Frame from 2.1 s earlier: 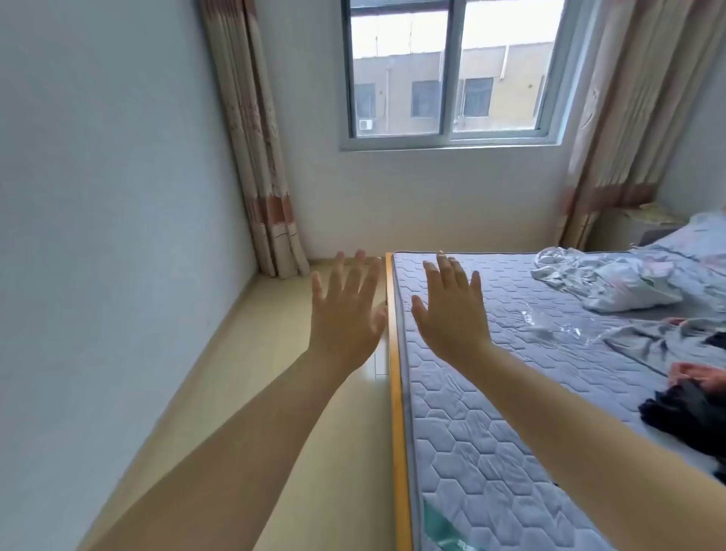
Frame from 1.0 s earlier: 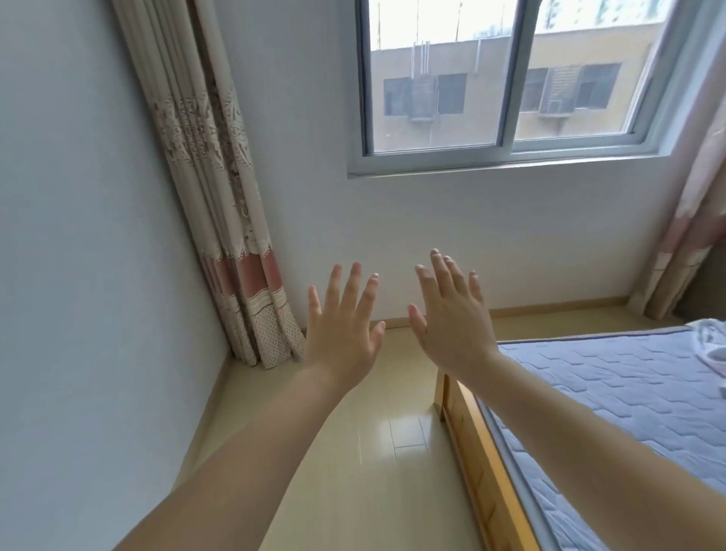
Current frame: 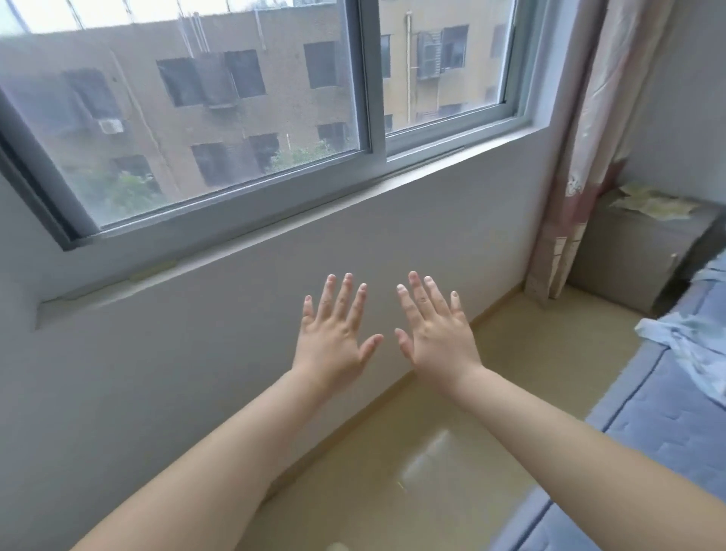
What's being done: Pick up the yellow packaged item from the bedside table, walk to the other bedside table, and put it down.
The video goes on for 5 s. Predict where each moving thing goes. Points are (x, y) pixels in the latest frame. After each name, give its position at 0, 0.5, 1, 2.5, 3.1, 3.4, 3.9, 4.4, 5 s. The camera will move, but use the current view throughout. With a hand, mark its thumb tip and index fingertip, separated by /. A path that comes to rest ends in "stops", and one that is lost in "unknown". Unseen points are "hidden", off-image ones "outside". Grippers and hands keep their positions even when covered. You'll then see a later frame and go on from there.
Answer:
bunch of yellow-and-white packets: hidden hidden hidden (675, 206) (674, 218) (677, 217) (690, 220) stops
left hand: (380, 328)/(361, 280) (488, 220)/(495, 194) (591, 178)/(597, 159) (638, 209)/(640, 203) (637, 212)/(639, 203) (641, 208)/(639, 206) (663, 211)/(652, 202) (654, 211)/(650, 204) (648, 209)/(642, 202)
right hand: (398, 332)/(406, 302) (514, 214)/(533, 202) (614, 171)/(633, 158) (656, 209)/(665, 208) (670, 216)/(678, 218) (672, 216)/(685, 217) (687, 217)/(693, 220) stops

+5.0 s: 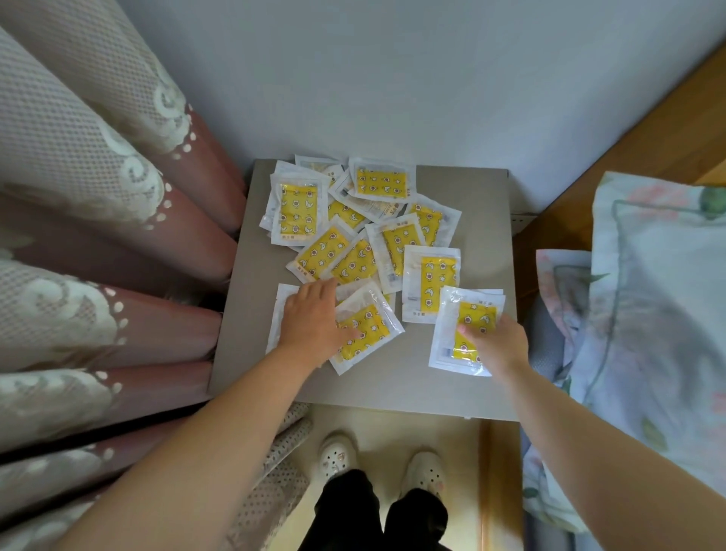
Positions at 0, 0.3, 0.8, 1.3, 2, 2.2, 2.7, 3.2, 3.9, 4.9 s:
bunch of yellow-and-white packets: (467, 329) (467, 330) (467, 335) (461, 401) outside outside hidden hidden hidden hidden
bunch of yellow-and-white packets: (363, 329) (367, 333) (374, 334) (371, 457) outside outside hidden hidden hidden hidden
left hand: (360, 327)/(335, 280) (363, 334)/(344, 290) (367, 334)/(353, 311) (383, 432)/(360, 393) outside outside unknown
right hand: (458, 323)/(468, 322) (458, 323)/(467, 322) (469, 336)/(466, 329) (458, 403)/(455, 392) outside outside unknown

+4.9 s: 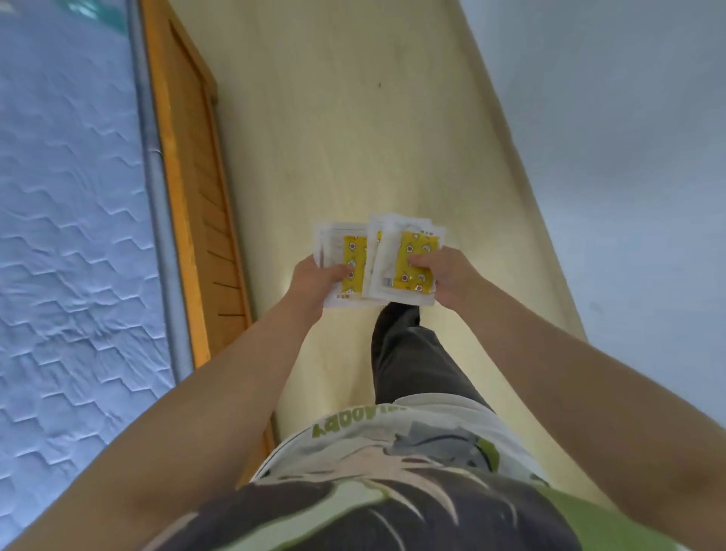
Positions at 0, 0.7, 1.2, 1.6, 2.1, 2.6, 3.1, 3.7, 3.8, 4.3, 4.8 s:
bunch of yellow-and-white packets: (408, 261) outside outside outside outside outside outside outside outside outside outside
bunch of yellow-and-white packets: (347, 264) outside outside outside outside outside outside outside outside outside outside
left hand: (355, 273)/(351, 258) outside outside outside outside outside outside outside outside outside outside
right hand: (406, 265)/(405, 255) outside outside outside outside outside outside outside outside outside outside

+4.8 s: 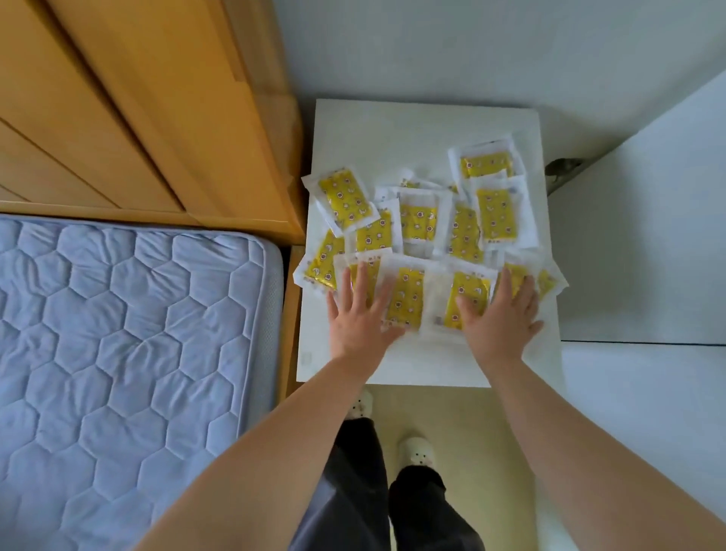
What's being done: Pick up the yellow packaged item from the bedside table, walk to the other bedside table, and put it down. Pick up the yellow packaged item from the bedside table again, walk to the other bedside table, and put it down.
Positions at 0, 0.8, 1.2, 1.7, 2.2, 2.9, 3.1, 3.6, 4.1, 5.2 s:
bunch of yellow-and-white packets: (465, 300) (443, 315) (443, 315) hidden hidden hidden hidden hidden hidden hidden
left hand: (404, 321)/(388, 268) (394, 316)/(387, 271) (390, 326)/(363, 263) unknown
right hand: (461, 297)/(506, 271) (458, 307)/(486, 279) (448, 306)/(473, 253) unknown

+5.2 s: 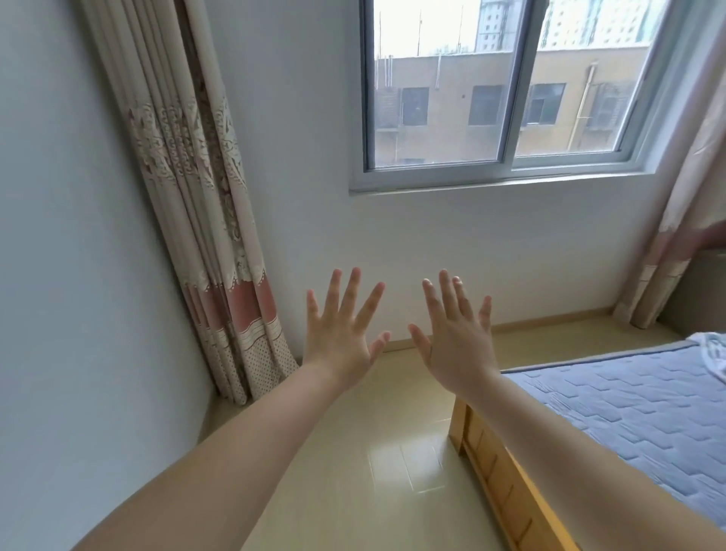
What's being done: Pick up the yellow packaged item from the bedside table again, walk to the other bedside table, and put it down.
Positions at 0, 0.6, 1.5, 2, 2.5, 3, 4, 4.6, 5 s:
left hand: (390, 328)/(380, 277) (415, 213)/(415, 190) (534, 185)/(542, 171) (614, 189)/(627, 177) (712, 193)/(723, 182) outside outside outside outside
right hand: (412, 322)/(428, 277) (423, 211)/(439, 198) (543, 185)/(560, 182) (622, 183)/(643, 182) (723, 193)/outside outside outside outside outside

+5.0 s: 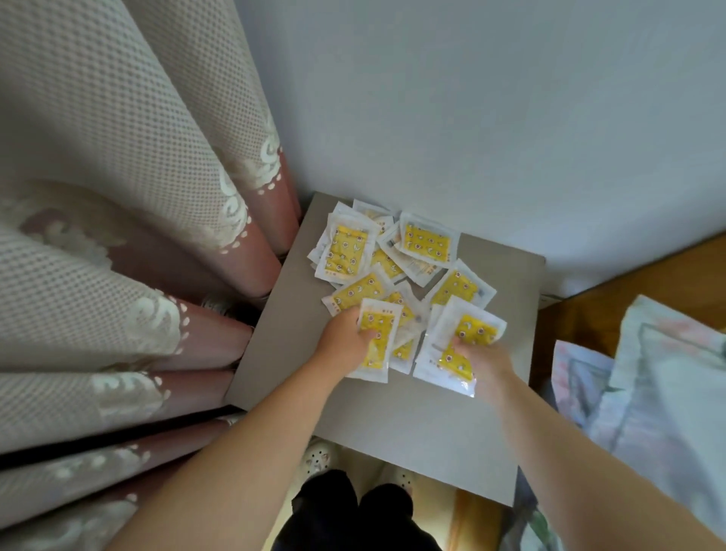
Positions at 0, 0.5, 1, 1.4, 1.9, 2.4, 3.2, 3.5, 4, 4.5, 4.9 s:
bunch of yellow-and-white packets: (461, 345) (478, 371) (466, 397) outside outside hidden hidden hidden hidden hidden hidden
bunch of yellow-and-white packets: (374, 337) (407, 341) (398, 403) (351, 545) outside outside hidden hidden hidden hidden hidden
left hand: (372, 328)/(371, 317) (399, 332)/(398, 329) (402, 399)/(396, 379) (366, 547)/(366, 522) outside unknown
right hand: (440, 340)/(453, 341) (461, 362)/(465, 360) (450, 398)/(451, 387) outside outside unknown

